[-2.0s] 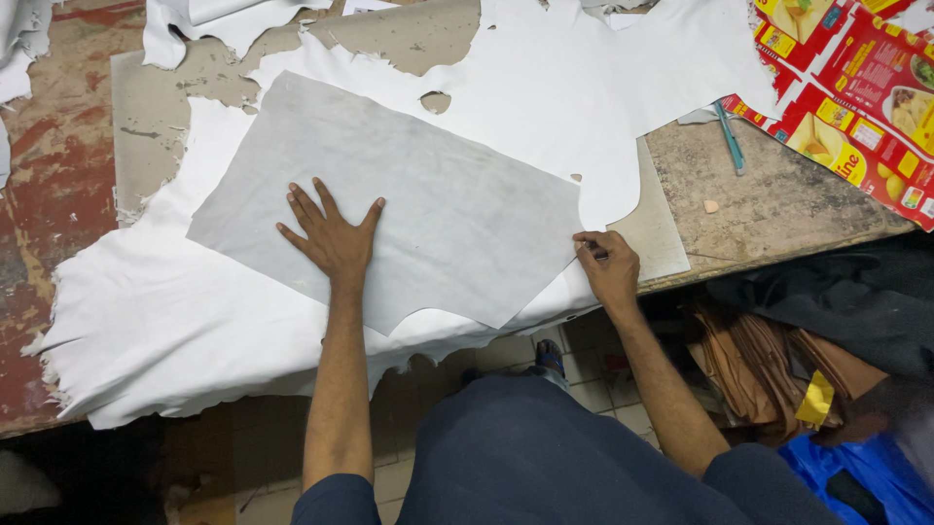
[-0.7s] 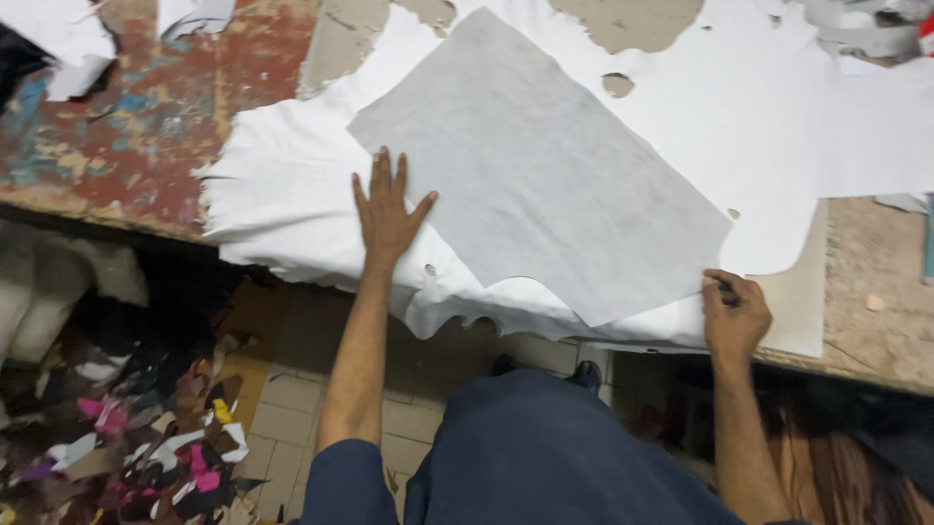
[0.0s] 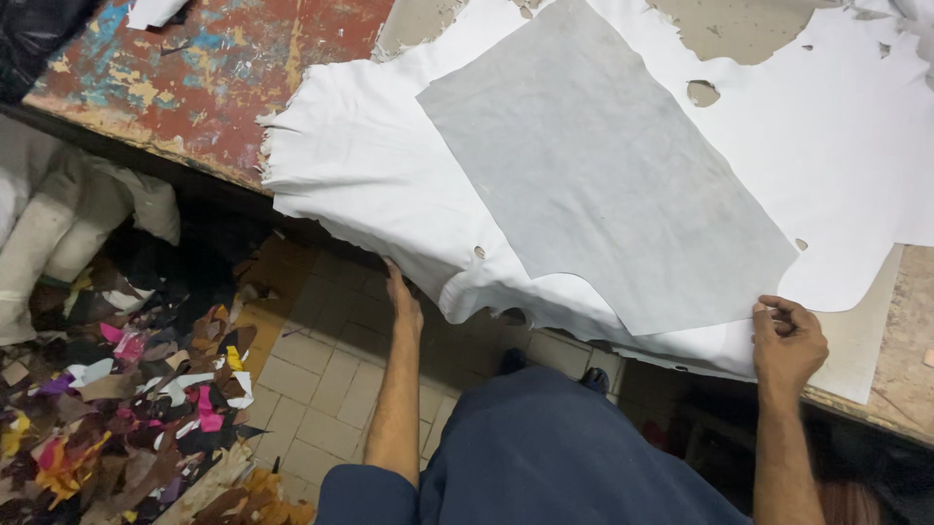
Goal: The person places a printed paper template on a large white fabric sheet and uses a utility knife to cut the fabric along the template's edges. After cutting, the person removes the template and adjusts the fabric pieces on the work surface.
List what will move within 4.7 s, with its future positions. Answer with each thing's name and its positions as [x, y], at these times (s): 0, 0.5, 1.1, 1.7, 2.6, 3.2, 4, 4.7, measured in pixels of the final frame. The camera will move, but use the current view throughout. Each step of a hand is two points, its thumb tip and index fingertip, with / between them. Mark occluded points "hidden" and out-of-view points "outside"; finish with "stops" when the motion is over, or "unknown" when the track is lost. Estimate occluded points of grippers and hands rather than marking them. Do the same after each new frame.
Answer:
large white leather sheet: [722, 139] [727, 138] [736, 156] [746, 173] [774, 204] [744, 199] [752, 189] [738, 168]
left hand: [390, 263]/[399, 262] [382, 310]/[388, 303] [365, 336]/[353, 325] [365, 342]/[351, 331] [366, 351]/[358, 341] [345, 349]/[344, 349] [345, 358]/[341, 347] [368, 345]/[358, 335]
right hand: [760, 309]/[764, 302] [760, 310]/[765, 304] [754, 313]/[760, 304] [762, 319]/[766, 311] [678, 480]/[684, 451] [690, 494]/[679, 479] [704, 517]/[696, 492] [673, 486]/[674, 486]

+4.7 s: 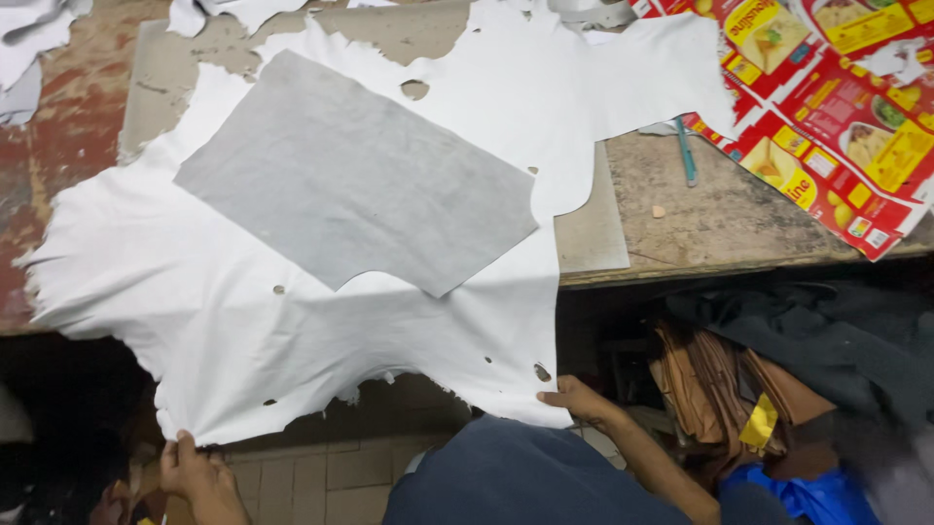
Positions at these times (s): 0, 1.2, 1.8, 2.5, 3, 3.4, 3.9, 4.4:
gray pattern template piece: [358, 178] [358, 178] [358, 178] [358, 178] [359, 203] [376, 251] [457, 241] [371, 225]
large white leather sheet: [452, 122] [449, 162] [428, 184] [435, 171] [443, 144] stops
left hand: [191, 430]/[180, 427] [452, 133]/[430, 107] [453, 135]/[430, 107] [444, 140]/[421, 110] [426, 148]/[389, 128] [396, 202]/[330, 206] [469, 264]/[447, 228] [321, 204]/[262, 176]
right hand: [537, 395]/[545, 397] [691, 60]/[715, 53] [688, 80]/[694, 57] [675, 80]/[690, 47] [528, 231]/[501, 215] [543, 338]/[514, 345] [467, 250]/[442, 213] [397, 235]/[396, 190]

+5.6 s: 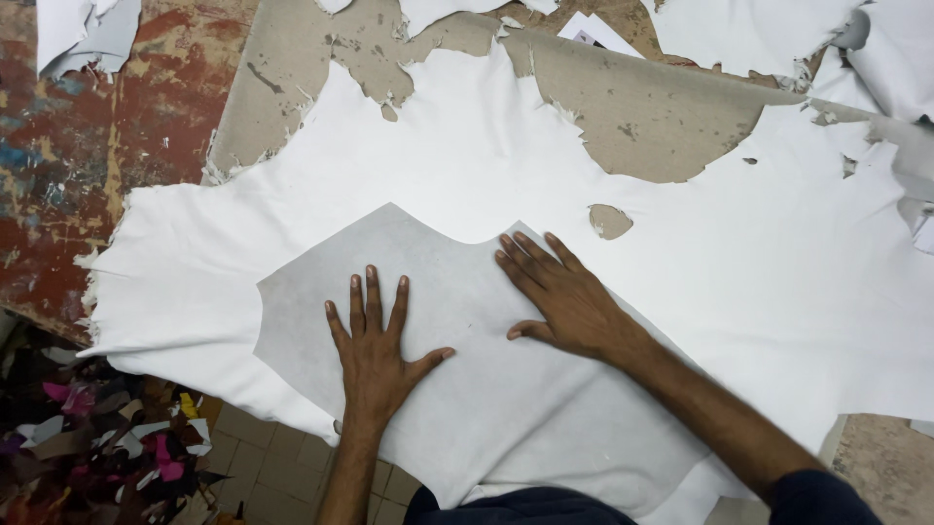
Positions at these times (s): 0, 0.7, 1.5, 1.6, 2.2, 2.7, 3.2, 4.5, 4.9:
gray pattern template piece: [482, 357] [477, 362] [484, 383] [482, 382] [506, 377] [573, 391] [486, 383] [460, 321] [470, 313]
left hand: [456, 356]/[402, 280] [455, 358]/[400, 283] [459, 360]/[403, 290] [458, 357]/[402, 289] [453, 360]/[385, 315] outside [391, 366]/[345, 339] [351, 305]/[292, 271] [352, 291]/[290, 259]
right hand: [510, 337]/[506, 254] [539, 281]/[539, 220] [523, 196]/[554, 126] [516, 250]/[548, 179] [571, 415]/[557, 346] [499, 369]/[524, 307] [418, 418]/[392, 360] [478, 381]/[488, 324] [647, 412]/[667, 368]

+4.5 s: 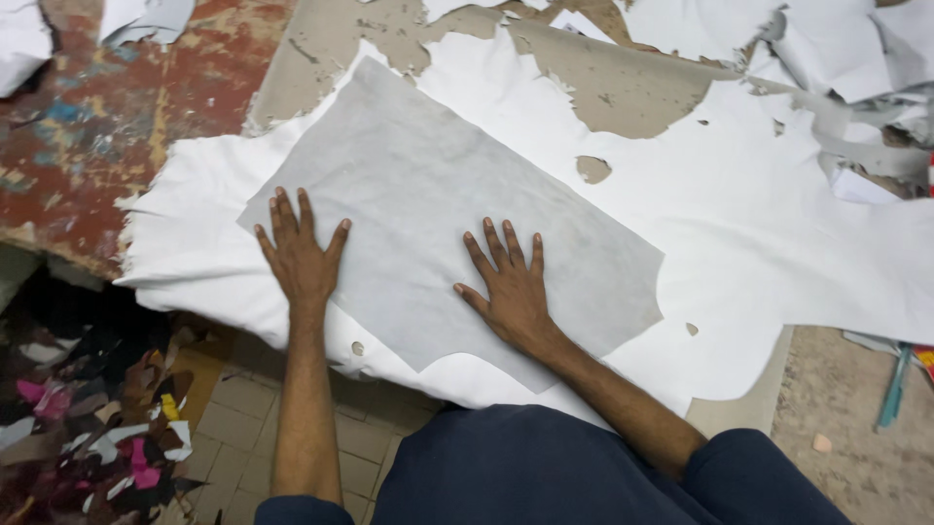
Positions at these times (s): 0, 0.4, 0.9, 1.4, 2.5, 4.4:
gray pattern template piece: [445, 233] [454, 217] [465, 222] [466, 224] [513, 219] hidden
large white leather sheet: [628, 211] [628, 211] [628, 211] [628, 211] [677, 217] [930, 225]
red and yellow printed cardboard template: [925, 357] [925, 357] [925, 357] [925, 357] [925, 357] outside
left hand: [348, 225]/[297, 192] [350, 212]/[297, 180] [356, 207]/[304, 175] [361, 213]/[310, 180] [667, 219]/[669, 170] outside
right hand: [459, 291]/[470, 239] [609, 317]/[623, 274] [633, 305]/[669, 295] [648, 304]/[663, 302] outside outside

